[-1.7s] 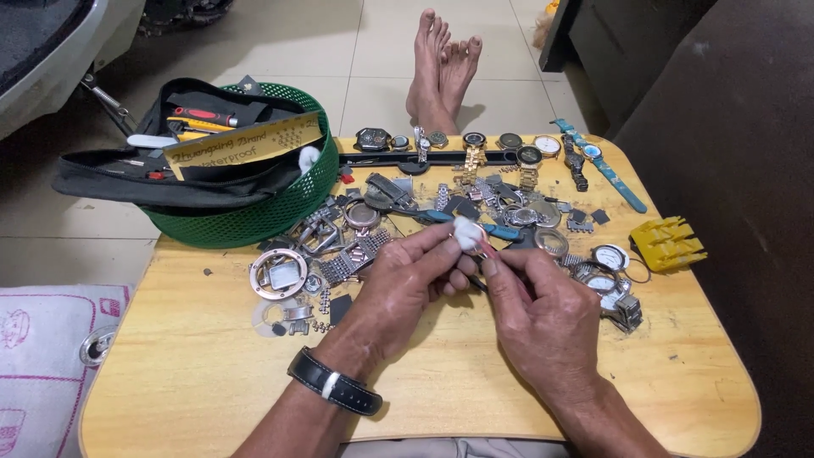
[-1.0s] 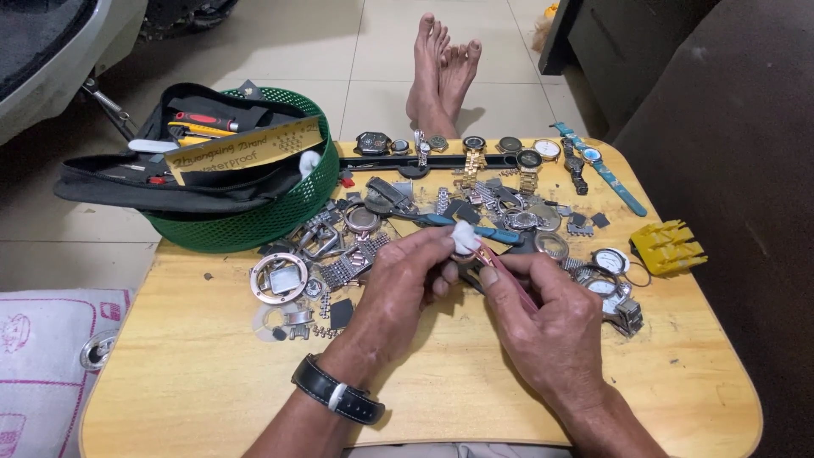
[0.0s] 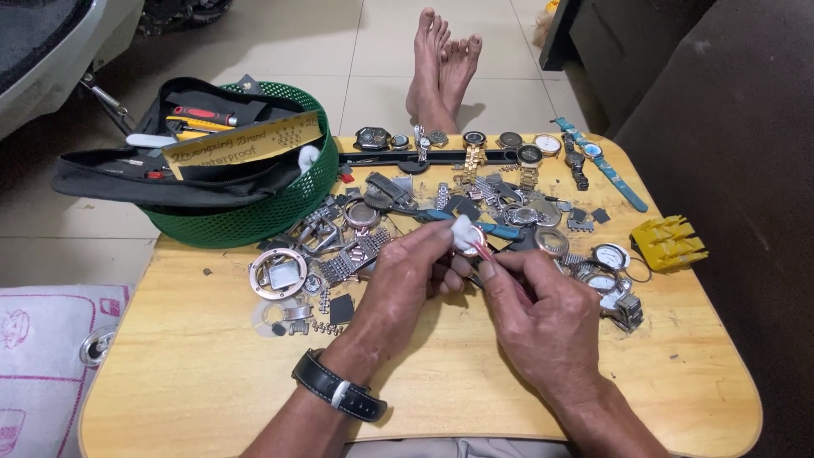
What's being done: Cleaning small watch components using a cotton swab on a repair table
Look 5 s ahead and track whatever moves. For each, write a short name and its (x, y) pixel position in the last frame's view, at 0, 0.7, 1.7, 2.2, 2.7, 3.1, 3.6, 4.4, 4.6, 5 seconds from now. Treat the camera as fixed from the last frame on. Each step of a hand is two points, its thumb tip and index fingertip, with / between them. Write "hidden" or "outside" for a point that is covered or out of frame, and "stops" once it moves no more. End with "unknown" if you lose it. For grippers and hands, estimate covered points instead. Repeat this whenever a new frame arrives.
rose-gold wristwatch: (472, 243) (468, 253) (461, 241) (462, 233) (458, 232) (460, 240) (458, 236) (458, 244) (467, 234) (463, 244)
left hand: (444, 236)/(470, 230) (451, 235)/(470, 234) (443, 248)/(465, 228) (442, 240)/(460, 217) (441, 237)/(461, 216) (446, 240)/(470, 224) (435, 239)/(461, 223) (440, 238)/(468, 231) stops
right hand: (491, 273)/(491, 267) (486, 284)/(491, 260) (499, 265)/(499, 260) (502, 261)/(504, 256) (500, 260)/(500, 257) (496, 265)/(494, 263) (495, 258)/(496, 256) (486, 269)/(487, 261) (482, 275)/(483, 267) (488, 265)/(488, 260)

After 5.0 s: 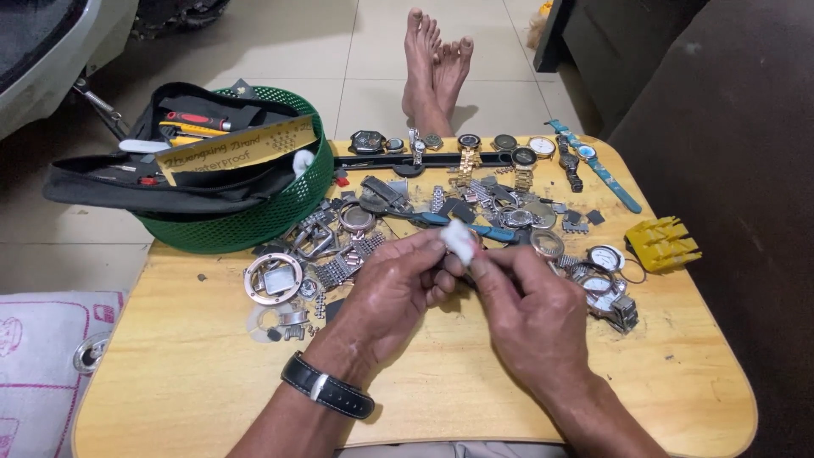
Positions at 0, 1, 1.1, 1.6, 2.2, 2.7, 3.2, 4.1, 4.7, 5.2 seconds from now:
rose-gold wristwatch: (458, 247) (445, 250) (445, 253) (462, 249) (457, 256) (461, 256) (466, 263) (463, 250) (461, 244) (453, 243)
red-handled cotton swab tool: (471, 253) (484, 239) (482, 240) (477, 239) (475, 250) (479, 246) (479, 249) (474, 256) (474, 250) (478, 244)
left hand: (435, 242)/(461, 231) (465, 270)/(473, 230) (480, 275)/(479, 243) (442, 237)/(457, 239) (446, 230)/(459, 254) (447, 232)/(468, 234) (441, 228)/(470, 262) (444, 236)/(457, 227) (441, 243)/(454, 217) (458, 253)/(452, 220)

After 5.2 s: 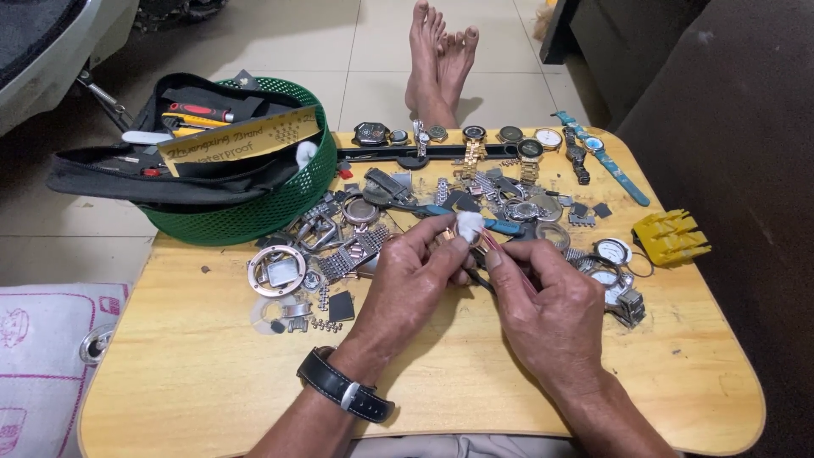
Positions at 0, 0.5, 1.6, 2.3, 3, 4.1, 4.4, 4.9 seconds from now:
rose-gold wristwatch: (458, 237) (465, 241) (460, 226) (461, 227) (475, 239) (471, 232) (470, 232) (463, 234)
red-handled cotton swab tool: (483, 238) (483, 242) (491, 232) (493, 233) (490, 233) (500, 224) (496, 222) (481, 235)
left hand: (464, 246)/(457, 214) (452, 238)/(463, 219) (448, 240)/(458, 205) (444, 240)/(452, 210) (459, 249)/(470, 217) (450, 244)/(462, 212) stops

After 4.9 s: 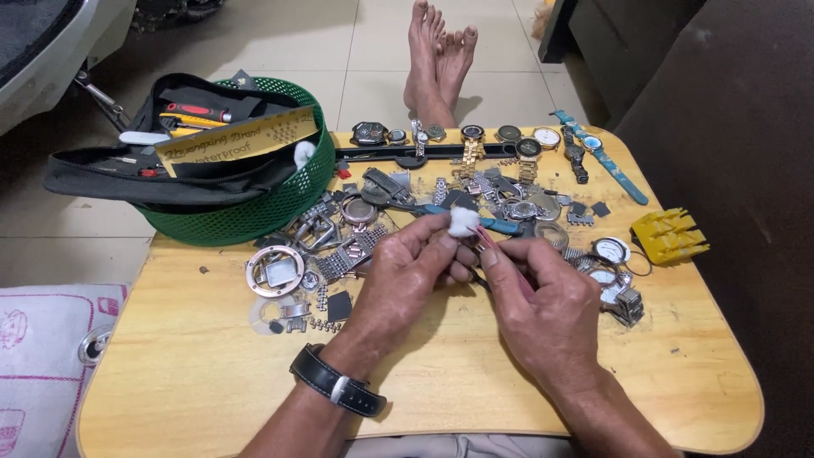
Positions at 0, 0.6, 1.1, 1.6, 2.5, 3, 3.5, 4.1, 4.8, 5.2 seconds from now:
rose-gold wristwatch: (463, 234) (452, 220) (454, 222) (458, 230) (459, 228) (456, 228) (457, 232) (456, 229) (464, 239) (457, 226)
left hand: (452, 242)/(463, 215) (437, 227)/(450, 201) (441, 231)/(452, 202) (442, 237)/(454, 208) (436, 233)/(453, 209) (435, 234)/(452, 211) (437, 237)/(456, 213) (437, 236)/(454, 212) (442, 239)/(457, 216) (434, 233)/(451, 209)
right hand: (491, 260)/(493, 255) (498, 261)/(498, 257) (498, 261)/(497, 257) (493, 262)/(493, 255) (507, 259)/(506, 255) (503, 261)/(502, 259) (498, 265)/(497, 262) (501, 270)/(501, 270) (495, 266)/(495, 263) (502, 259)/(503, 256)

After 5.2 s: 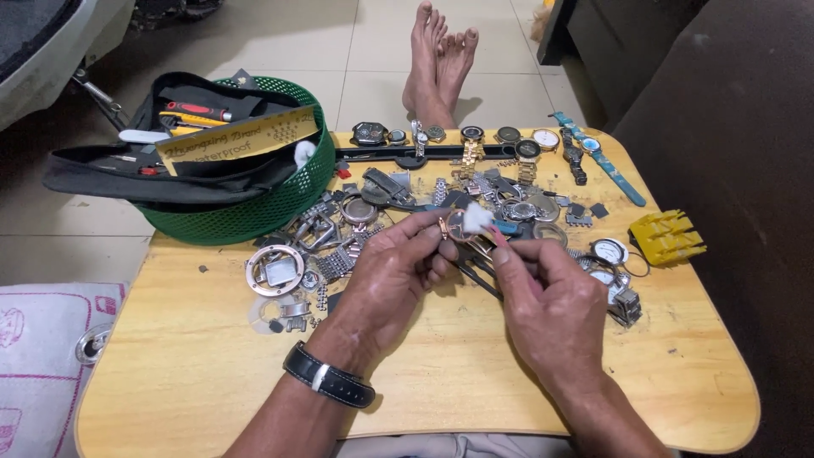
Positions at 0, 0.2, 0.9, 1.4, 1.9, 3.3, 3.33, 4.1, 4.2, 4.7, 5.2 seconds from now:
red-handled cotton swab tool: (492, 230) (494, 231) (486, 231) (478, 237) (477, 243) (484, 232) (481, 232) (478, 237) (477, 243) (483, 238) (492, 234)
right hand: (501, 258)/(502, 255) (505, 259)/(505, 257) (499, 258)/(498, 255) (490, 262)/(490, 262) (491, 270)/(492, 268) (498, 257)/(498, 258) (495, 259)/(495, 259) (490, 261)/(490, 261) (490, 269)/(490, 267) (496, 266)/(498, 266) (502, 260)/(503, 254)

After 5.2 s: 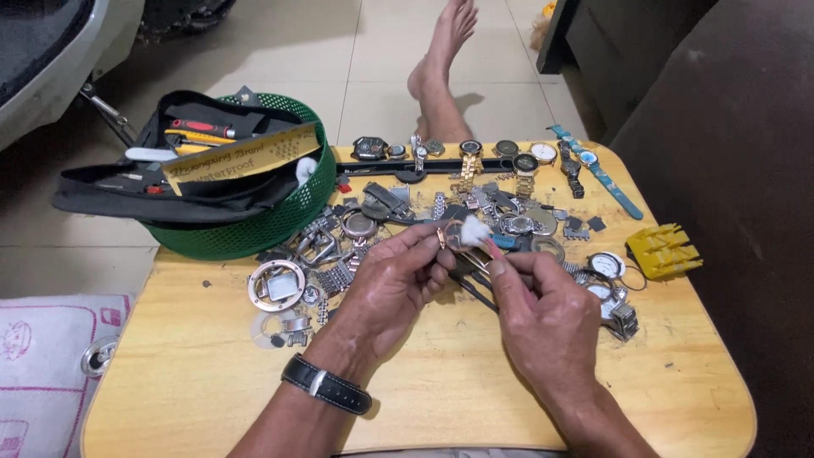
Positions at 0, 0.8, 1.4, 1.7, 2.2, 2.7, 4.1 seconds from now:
red-handled cotton swab tool: (488, 244) (480, 265) (482, 238) (472, 235) (484, 240) (477, 248) (474, 246)
left hand: (432, 241)/(450, 221) (441, 247)/(463, 232) (437, 243)/(450, 218) (425, 238)/(440, 214) (438, 241)/(455, 218) stops
right hand: (498, 270)/(499, 264) (487, 298)/(491, 298) (497, 262)/(497, 262) (489, 260)/(488, 261) (496, 267)/(497, 263) (494, 274)/(491, 274) (486, 269)/(486, 271)

